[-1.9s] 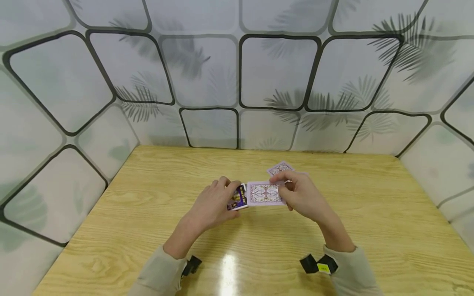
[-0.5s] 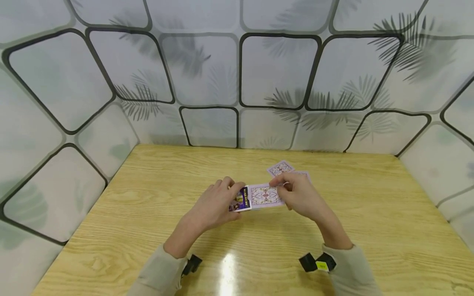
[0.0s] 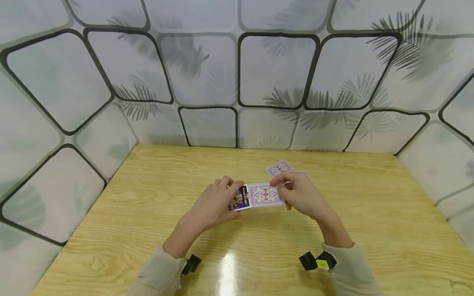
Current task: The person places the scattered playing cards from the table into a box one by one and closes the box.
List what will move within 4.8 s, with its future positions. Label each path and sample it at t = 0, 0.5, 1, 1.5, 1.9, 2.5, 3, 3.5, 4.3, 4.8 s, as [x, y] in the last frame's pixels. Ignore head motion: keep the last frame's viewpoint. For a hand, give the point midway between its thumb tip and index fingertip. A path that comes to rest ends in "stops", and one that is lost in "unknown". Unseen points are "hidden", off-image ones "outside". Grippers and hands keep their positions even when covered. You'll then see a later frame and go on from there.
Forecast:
pink-backed playing card: [267, 195] [263, 192] [260, 194] [258, 196] [256, 197] [253, 195] [255, 197] [254, 196] hidden hidden
right hand: [275, 188] [271, 184] [267, 185] [263, 187] [260, 187] [259, 183] [257, 185] [254, 185] [271, 177] [288, 188]

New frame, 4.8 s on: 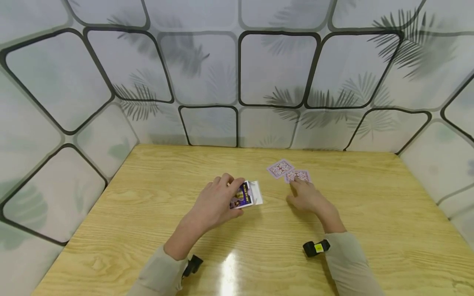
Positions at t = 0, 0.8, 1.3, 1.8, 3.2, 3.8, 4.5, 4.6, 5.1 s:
pink-backed playing card: [298, 177] [294, 198] [300, 203] [300, 203] [283, 181] [269, 185] [266, 186] stops
right hand: [289, 187] [296, 198] [301, 199] [301, 202] [295, 172] [282, 176] [279, 177] stops

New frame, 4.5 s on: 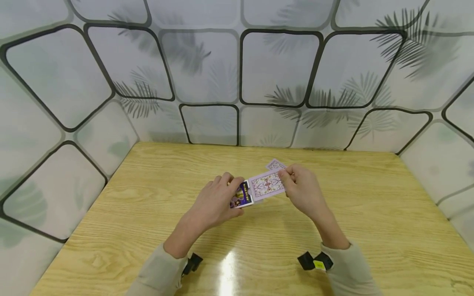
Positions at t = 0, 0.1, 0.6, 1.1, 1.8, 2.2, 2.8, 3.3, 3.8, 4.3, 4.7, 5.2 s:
pink-backed playing card: [267, 185] [267, 185] [266, 186] [271, 189] [269, 187] [264, 186] [258, 189] [255, 191] [253, 192] hidden hidden hidden
right hand: [280, 176] [280, 176] [279, 177] [281, 179] [279, 177] [274, 178] [262, 185] [255, 189] [252, 193] [248, 202] [250, 193] [252, 190]

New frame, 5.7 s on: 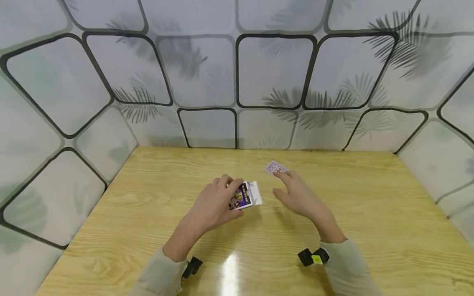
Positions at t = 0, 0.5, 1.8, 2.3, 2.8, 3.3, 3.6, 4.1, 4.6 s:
pink-backed playing card: [278, 169] [279, 171] [279, 182] [282, 192] [285, 202] [282, 197] [276, 193] [274, 187] [272, 179]
right hand: [274, 181] [280, 188] [282, 196] [288, 197] [289, 205] [284, 192] [282, 187] [282, 182] [283, 173]

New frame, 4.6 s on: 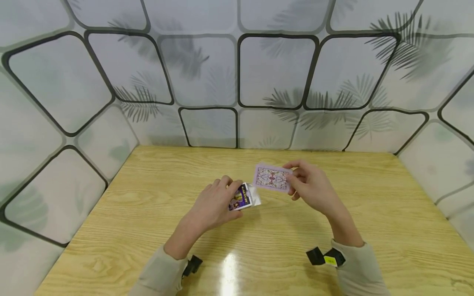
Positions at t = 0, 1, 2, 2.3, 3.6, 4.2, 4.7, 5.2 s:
purple playing card box: [240, 197] [238, 199] [240, 201] [241, 200] [241, 198] [238, 190] [244, 183] [253, 185]
pink-backed playing card: [273, 178] [262, 195] [268, 193] [266, 193] hidden hidden hidden hidden
left hand: [243, 198] [244, 199] [245, 201] [245, 201] [243, 198] [241, 190] [245, 182] [244, 173]
right hand: [284, 173] [270, 182] [277, 180] [273, 181] [260, 188] [262, 181] [259, 188] [267, 172]

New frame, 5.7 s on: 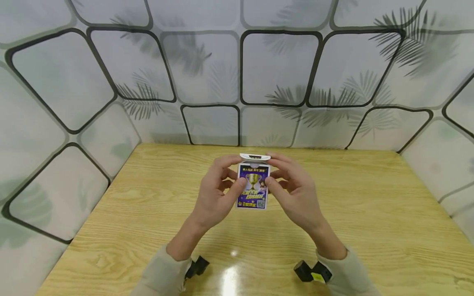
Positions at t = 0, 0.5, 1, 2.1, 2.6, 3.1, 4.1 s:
purple playing card box: [253, 186] [253, 185] [254, 186] [254, 188] [250, 187] [255, 186] [263, 179]
left hand: [244, 171] [245, 168] [247, 169] [246, 173] [242, 173] [248, 185] [259, 180]
right hand: [267, 171] [266, 169] [265, 169] [265, 172] [255, 183] [260, 187] [267, 178]

